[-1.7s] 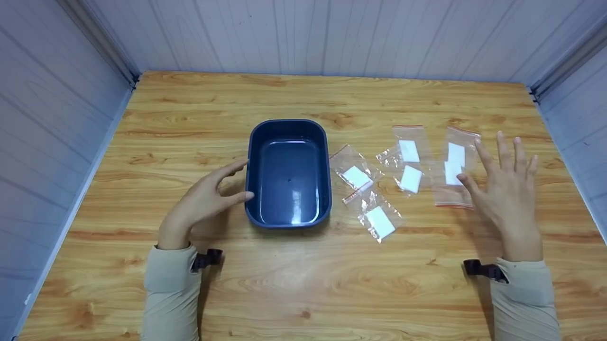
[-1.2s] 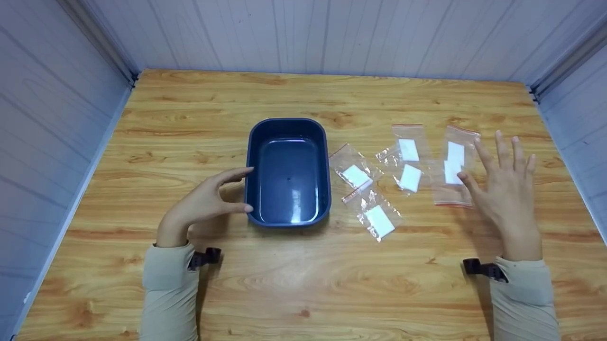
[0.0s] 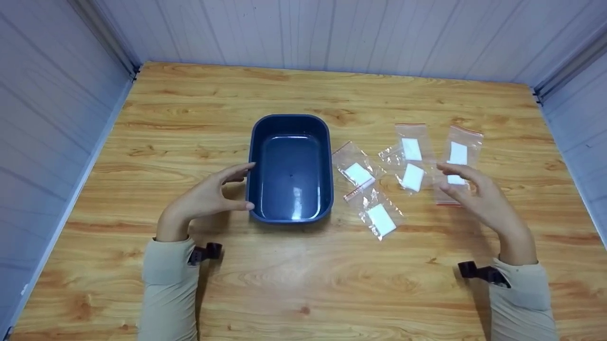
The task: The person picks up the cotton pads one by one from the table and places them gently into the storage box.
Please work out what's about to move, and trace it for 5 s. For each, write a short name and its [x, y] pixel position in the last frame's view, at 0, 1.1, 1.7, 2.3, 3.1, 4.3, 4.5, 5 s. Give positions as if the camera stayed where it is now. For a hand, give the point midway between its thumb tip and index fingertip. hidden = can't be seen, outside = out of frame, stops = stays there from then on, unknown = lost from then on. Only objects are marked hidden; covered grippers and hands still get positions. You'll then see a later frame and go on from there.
cotton pad in clear zip bag: [378, 216] [378, 216] [378, 216] [377, 213] [374, 190] [356, 176] [348, 174] [317, 173]
right hand: [436, 173] [372, 189] [363, 186] [367, 185] [383, 169] [369, 151] [359, 149] [328, 150]

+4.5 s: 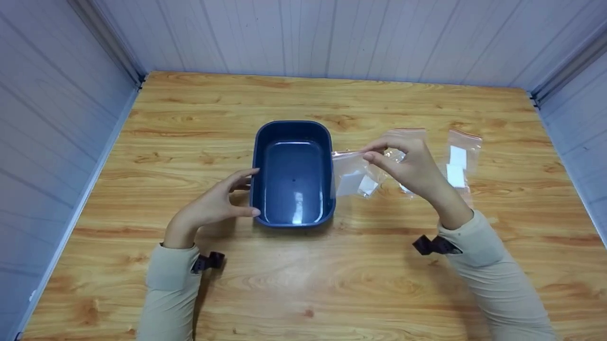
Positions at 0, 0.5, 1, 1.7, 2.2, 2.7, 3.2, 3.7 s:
cotton pad in clear zip bag: [350, 178] [319, 177] [302, 187] [300, 198] [300, 199] [304, 189] stops
right hand: [361, 154] [330, 154] [309, 165] [301, 181] [303, 179] [323, 162] [347, 158] [352, 158]

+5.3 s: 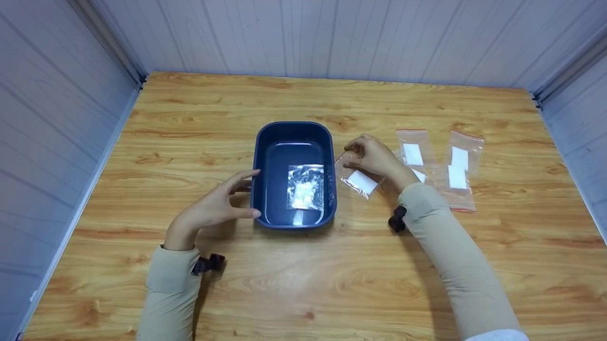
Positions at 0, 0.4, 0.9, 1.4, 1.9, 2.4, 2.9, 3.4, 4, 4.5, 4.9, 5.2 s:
cotton pad in clear zip bag: [359, 180] [360, 179] [359, 179] [355, 181] [352, 179] [353, 173] [356, 166] [355, 161] [329, 175] [306, 189] [290, 197] [288, 202]
right hand: [341, 155] [342, 155] [342, 158] [343, 158] [350, 154] [359, 150] [370, 147] [373, 145] [348, 158] [318, 172] [303, 180] [299, 186]

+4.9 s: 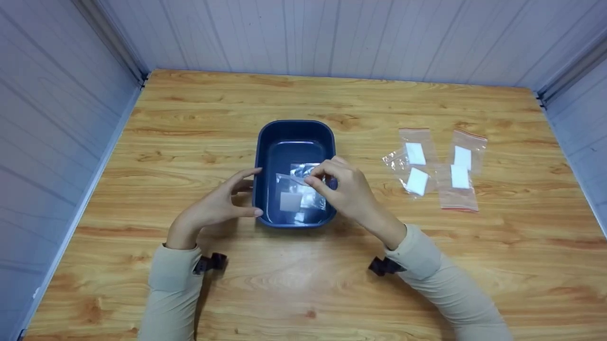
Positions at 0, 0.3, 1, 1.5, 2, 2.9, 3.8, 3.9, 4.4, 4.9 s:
right hand: [305, 179] [301, 184] [299, 188] [312, 177] [336, 166] [368, 161] [389, 160] [390, 160] [397, 157] [396, 158]

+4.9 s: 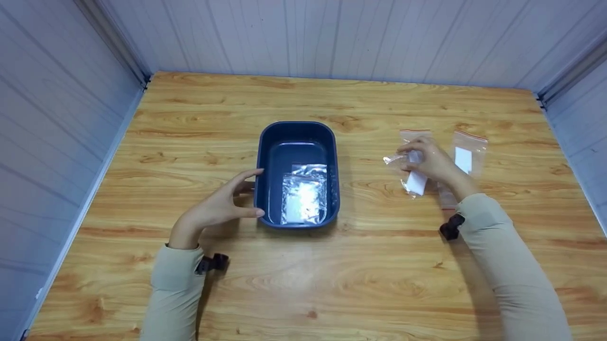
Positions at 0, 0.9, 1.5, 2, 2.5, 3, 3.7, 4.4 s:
cotton pad in clear zip bag: [413, 179] [411, 178] [408, 178] [404, 176] [401, 174] [387, 175] [357, 179] [319, 185]
right hand: [397, 159] [397, 162] [400, 160] [403, 160] [402, 160] [390, 161] [362, 163] [322, 170]

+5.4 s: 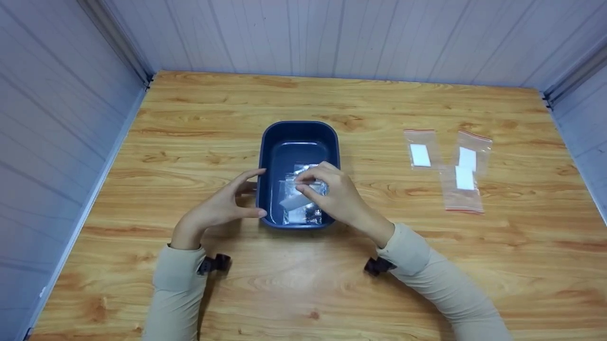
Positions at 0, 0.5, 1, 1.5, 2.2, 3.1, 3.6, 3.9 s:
right hand: [293, 183] [293, 183] [305, 171] [325, 161] [357, 149] [391, 136] [404, 130] [408, 127]

